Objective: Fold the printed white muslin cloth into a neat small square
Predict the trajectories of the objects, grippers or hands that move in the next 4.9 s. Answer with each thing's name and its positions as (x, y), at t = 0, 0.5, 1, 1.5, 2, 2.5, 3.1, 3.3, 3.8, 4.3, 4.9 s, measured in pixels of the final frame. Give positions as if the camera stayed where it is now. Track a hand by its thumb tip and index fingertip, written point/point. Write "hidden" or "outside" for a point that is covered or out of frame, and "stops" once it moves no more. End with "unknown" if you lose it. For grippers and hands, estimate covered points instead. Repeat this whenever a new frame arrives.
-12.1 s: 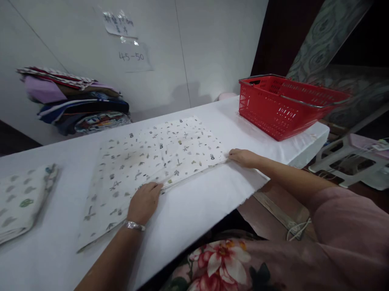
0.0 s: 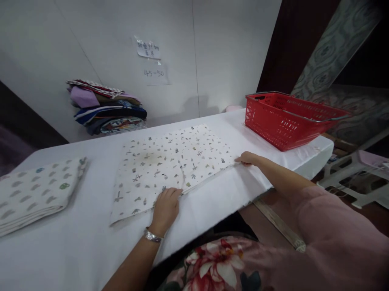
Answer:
white muslin cloth with small mixed prints: (173, 162) (181, 162) (191, 161) (194, 163) (194, 163) (194, 164) (192, 163) (183, 164) stops
left hand: (174, 199)/(182, 191) (183, 199)/(190, 194) (192, 197)/(195, 194) (180, 204)/(181, 196) (136, 235)/(131, 226) (127, 237)/(126, 223) (128, 247)/(133, 240) (135, 215)/(134, 217) (150, 198)/(139, 192) (145, 190)/(134, 185) (161, 207)/(155, 195)
right hand: (235, 161)/(243, 163) (243, 155)/(243, 154) (231, 165)/(229, 157) (191, 197)/(185, 195) (190, 198)/(184, 196) (188, 201)/(182, 202) (189, 205)/(184, 205) (179, 210)/(175, 208) (172, 231)/(158, 218) (169, 233)/(156, 214) (216, 180)/(210, 172)

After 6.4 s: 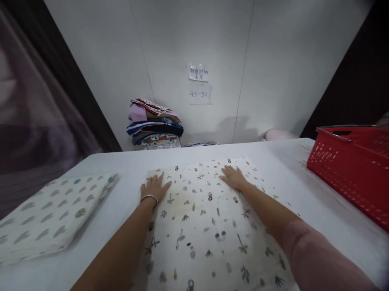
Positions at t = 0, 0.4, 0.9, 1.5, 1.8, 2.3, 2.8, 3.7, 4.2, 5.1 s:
white muslin cloth with small mixed prints: (210, 217) (210, 217) (210, 217) (210, 217) (210, 217) (210, 217) (220, 223) stops
left hand: (170, 181)/(161, 174) (170, 175)/(162, 171) (168, 173)/(162, 170) (167, 233)/(163, 213) (138, 272)/(128, 249) outside/(116, 282) outside outside outside outside
right hand: (220, 176)/(222, 169) (233, 166)/(236, 160) (236, 166)/(239, 162) (276, 218)/(272, 204) (284, 230)/(280, 215) (281, 269)/(269, 250) outside outside outside/(242, 290) outside

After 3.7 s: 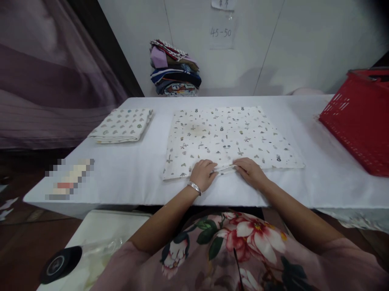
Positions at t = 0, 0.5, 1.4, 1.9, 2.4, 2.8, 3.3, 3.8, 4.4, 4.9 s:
left hand: (216, 173)/(217, 167) (221, 173)/(223, 172) (224, 169)/(223, 171) (214, 177)/(212, 176) (213, 171)/(213, 172) (215, 171)/(214, 172) (213, 170)/(213, 171) (214, 173)/(215, 168) (210, 172)/(214, 171) (206, 175)/(214, 171)
right hand: (236, 168)/(232, 166) (236, 168)/(231, 165) (233, 170)/(228, 167) (233, 169)/(228, 166) (231, 173)/(227, 168) (231, 170)/(227, 167) stops

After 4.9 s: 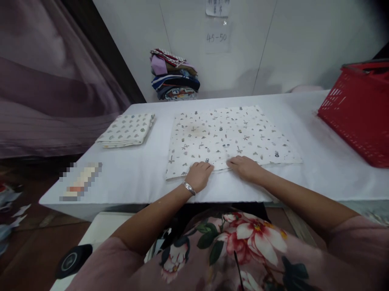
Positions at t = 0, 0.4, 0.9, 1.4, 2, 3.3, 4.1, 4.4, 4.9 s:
white muslin cloth with small mixed prints: (223, 138) (222, 139) (222, 139) (222, 139) (221, 139) (220, 137) (237, 138) (250, 140) (249, 137)
left hand: (207, 174)/(214, 170) (206, 175)/(213, 173) (207, 177)/(213, 175) (163, 178)/(169, 177) (169, 163)/(166, 161) (176, 130)/(176, 131) (211, 86)/(209, 86) (247, 89)/(245, 92) (217, 120)/(214, 120)
right hand: (233, 167)/(226, 166) (236, 169)/(229, 169) (224, 178)/(213, 173) (225, 181)/(215, 175) (215, 159)/(214, 150) (184, 163)/(178, 151) (261, 137)/(268, 128) (289, 147)/(294, 142) (290, 146)/(290, 145)

